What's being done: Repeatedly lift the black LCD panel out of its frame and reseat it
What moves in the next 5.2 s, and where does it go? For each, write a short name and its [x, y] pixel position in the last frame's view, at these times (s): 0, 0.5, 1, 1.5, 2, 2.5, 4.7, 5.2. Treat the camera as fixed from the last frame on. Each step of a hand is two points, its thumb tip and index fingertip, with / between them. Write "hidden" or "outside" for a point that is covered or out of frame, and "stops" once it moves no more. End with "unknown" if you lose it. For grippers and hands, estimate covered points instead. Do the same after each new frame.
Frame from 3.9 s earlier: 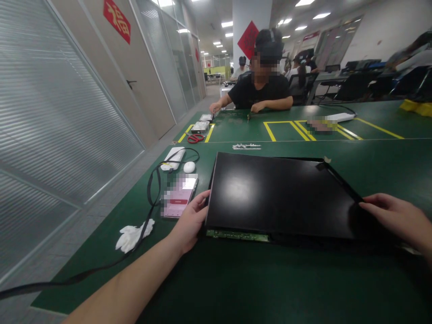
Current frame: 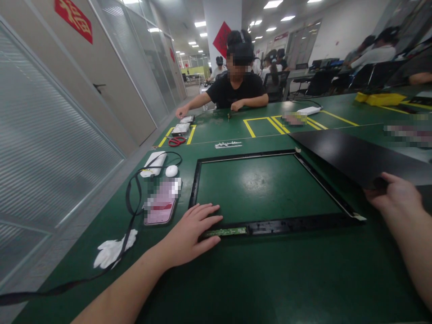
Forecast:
black LCD panel: hidden hidden [295, 163] [266, 174] [253, 179] [250, 183] [257, 185] [257, 184]
left hand: [216, 239]/[225, 219] [212, 224]/[219, 209] [192, 197]/[195, 185] [190, 207]/[190, 187] [190, 216]/[191, 183] [185, 208]/[184, 185] [206, 212]/[200, 188] [206, 211]/[201, 187]

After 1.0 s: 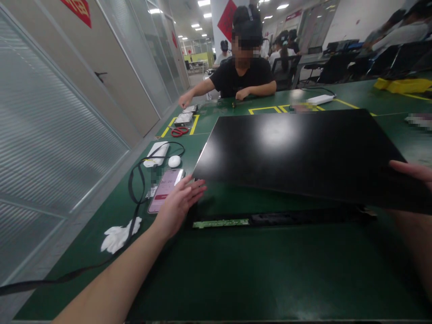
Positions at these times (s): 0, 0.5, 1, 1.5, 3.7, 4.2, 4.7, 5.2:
black LCD panel: [304, 153] [272, 165] [257, 170] [254, 174] [261, 177] stops
left hand: [194, 187]/[197, 175] [191, 197]/[191, 176] [192, 206]/[193, 173] [186, 197]/[186, 175] [207, 202]/[202, 178] stops

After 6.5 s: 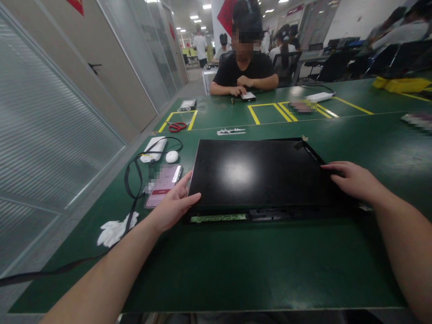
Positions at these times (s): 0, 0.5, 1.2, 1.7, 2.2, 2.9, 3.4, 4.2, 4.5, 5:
black LCD panel: [259, 170] [260, 171] [263, 174] [264, 174] [262, 171] [265, 174] stops
left hand: [205, 195]/[202, 171] [204, 196]/[201, 171] [200, 189]/[201, 181] [202, 191]/[201, 182] [199, 185]/[199, 174] [206, 196]/[206, 183] [204, 195]/[204, 183] [203, 206]/[206, 193] [200, 211]/[209, 197] [199, 209]/[209, 200]
right hand: [332, 174]/[320, 169] [331, 174]/[320, 169] [331, 175]/[321, 169] [332, 176]/[321, 168] [333, 176]/[321, 168] [337, 177]/[325, 167] [336, 177]/[324, 167] [336, 176]/[329, 170] stops

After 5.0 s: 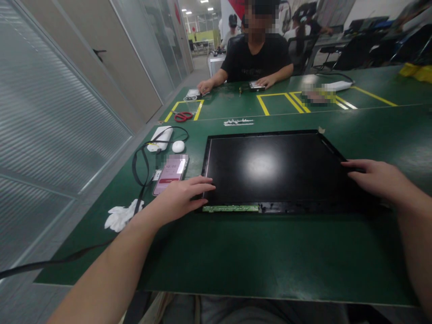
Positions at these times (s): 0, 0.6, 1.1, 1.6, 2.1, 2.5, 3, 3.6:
black LCD panel: [276, 167] [276, 167] [274, 167] [271, 170] [269, 169] stops
left hand: [205, 199]/[216, 190] [202, 184]/[208, 174] [201, 190]/[207, 184] [201, 186]/[201, 167] [198, 186]/[201, 166] [197, 178]/[194, 166] [205, 176]/[204, 168] [213, 186]/[208, 177]
right hand: [349, 173]/[341, 167] [354, 175]/[341, 167] [352, 174]/[342, 170] [346, 163]/[345, 151] [341, 168]/[336, 153] [340, 168]/[334, 154] [339, 170]/[332, 155] [339, 169]/[331, 157]

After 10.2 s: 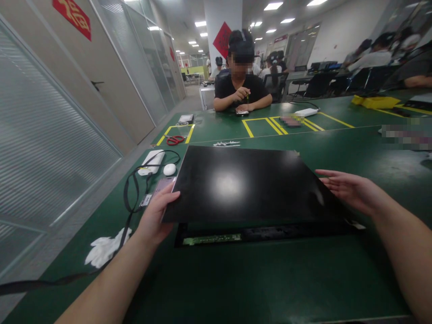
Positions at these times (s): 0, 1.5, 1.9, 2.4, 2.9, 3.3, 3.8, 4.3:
black LCD panel: [251, 181] [253, 186] [253, 186] [253, 186] [253, 187] [254, 188] [254, 187] [257, 190]
left hand: [184, 193]/[190, 179] [196, 197]/[199, 185] [197, 198]/[199, 187] [196, 201]/[199, 187] [196, 201]/[195, 181] [196, 202]/[195, 184] [194, 200]/[192, 186] [196, 207]/[196, 194]
right hand: [328, 180]/[317, 173] [325, 180]/[322, 174] [323, 182]/[320, 176] [330, 178]/[327, 172] [322, 189]/[314, 185] stops

